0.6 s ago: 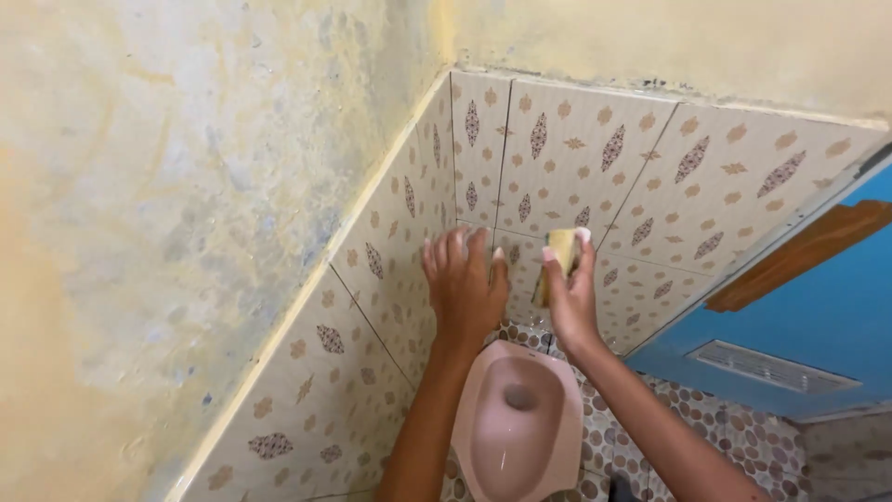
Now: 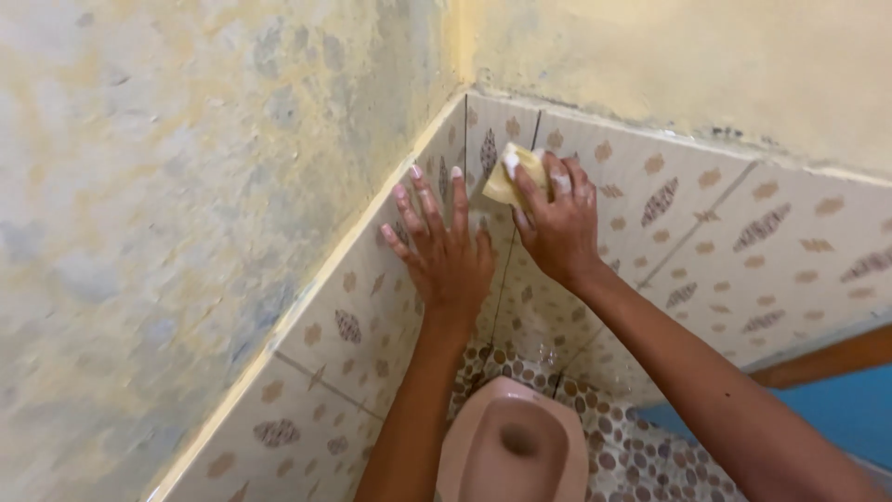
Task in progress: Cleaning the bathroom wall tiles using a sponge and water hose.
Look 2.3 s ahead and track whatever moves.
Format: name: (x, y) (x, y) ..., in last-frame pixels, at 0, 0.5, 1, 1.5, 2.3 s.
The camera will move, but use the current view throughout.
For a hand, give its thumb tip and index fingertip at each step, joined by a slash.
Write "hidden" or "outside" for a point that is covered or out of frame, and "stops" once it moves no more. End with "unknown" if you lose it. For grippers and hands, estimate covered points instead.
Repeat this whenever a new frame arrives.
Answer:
yellow sponge: (513, 176) (503, 157) (521, 150) (519, 179) (532, 150)
left hand: (479, 227)/(449, 176) (445, 189)/(449, 146) (445, 187)/(449, 141) (449, 187)/(446, 142) (460, 187)/(455, 145)
right hand: (517, 211)/(517, 164) (519, 180)/(505, 169) (517, 168)/(514, 161) (521, 196)/(509, 176) (531, 191)/(525, 159)

